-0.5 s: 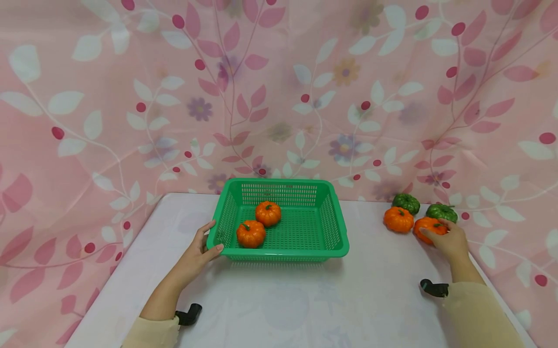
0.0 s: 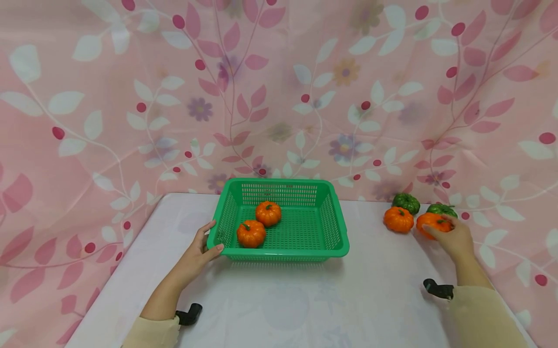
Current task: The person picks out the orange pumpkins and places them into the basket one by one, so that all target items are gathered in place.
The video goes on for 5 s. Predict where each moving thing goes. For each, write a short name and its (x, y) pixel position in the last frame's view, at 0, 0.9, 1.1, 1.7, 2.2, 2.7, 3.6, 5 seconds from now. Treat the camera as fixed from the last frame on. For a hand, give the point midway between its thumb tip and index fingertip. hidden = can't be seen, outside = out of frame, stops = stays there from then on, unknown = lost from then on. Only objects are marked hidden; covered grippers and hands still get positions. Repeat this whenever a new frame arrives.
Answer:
small orange pumpkin: (433, 226) (437, 217) (435, 215) (423, 213) (408, 214) (387, 218) (347, 221) (312, 223)
right hand: (435, 221) (439, 211) (436, 210) (423, 207) (408, 209) (386, 214) (345, 218) (309, 220)

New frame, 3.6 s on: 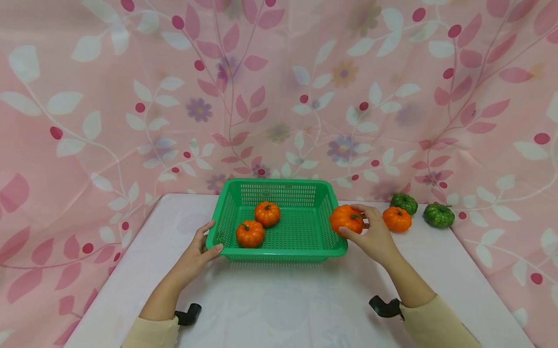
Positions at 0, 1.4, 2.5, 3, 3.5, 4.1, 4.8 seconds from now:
small orange pumpkin: (346, 220) (311, 223) (298, 229) (297, 230) stops
right hand: (344, 218) (308, 220) (293, 226) (291, 228) stops

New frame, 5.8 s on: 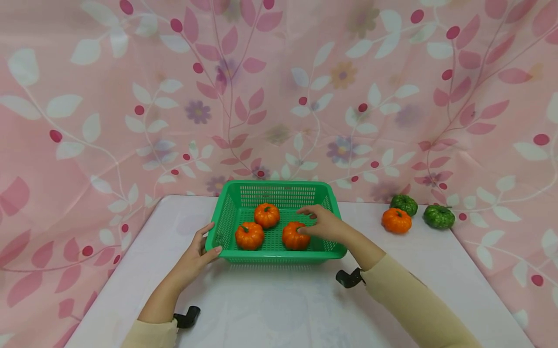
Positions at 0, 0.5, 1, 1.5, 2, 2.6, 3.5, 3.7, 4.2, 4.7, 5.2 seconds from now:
right hand: (295, 223) (306, 217) (319, 219) (342, 215) (367, 212) (390, 213) (398, 214) stops

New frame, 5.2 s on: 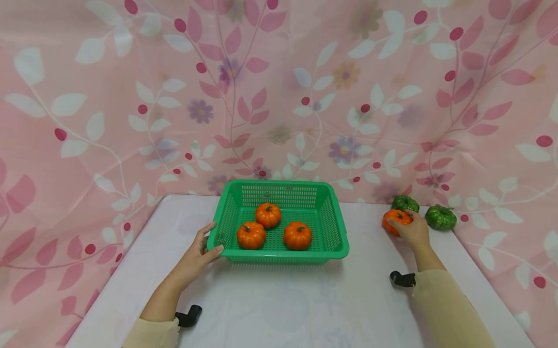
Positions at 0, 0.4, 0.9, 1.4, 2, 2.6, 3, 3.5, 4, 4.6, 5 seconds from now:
small orange pumpkin: (398, 222) (398, 223) (396, 220) (397, 219) (394, 215) (386, 211) (378, 208) (363, 205) (345, 201) (324, 197) (313, 198)
right hand: (399, 215) (399, 215) (397, 213) (396, 212) (393, 209) (386, 205) (377, 201) (361, 197) (341, 194) (319, 191) (307, 191)

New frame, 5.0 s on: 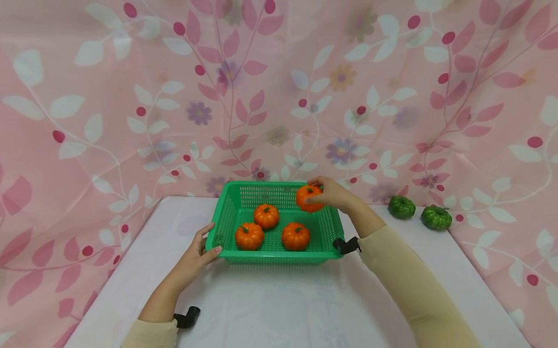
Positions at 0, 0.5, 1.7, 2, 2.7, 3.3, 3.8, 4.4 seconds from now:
small orange pumpkin: (310, 198) (305, 204) (299, 212) stops
right hand: (305, 192) (299, 198) (294, 207) (294, 207) (295, 208) (295, 207) (296, 205) (301, 201)

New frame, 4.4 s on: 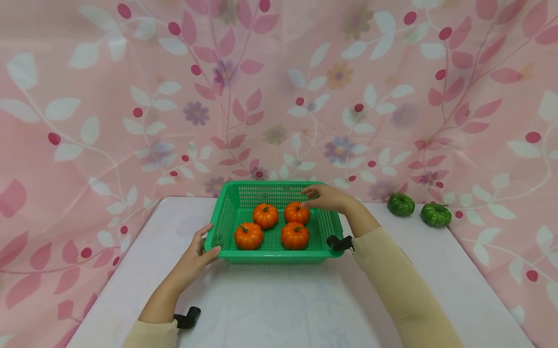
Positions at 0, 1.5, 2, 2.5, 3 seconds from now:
right hand: (299, 200) (341, 204) (360, 210) (380, 217) (401, 222)

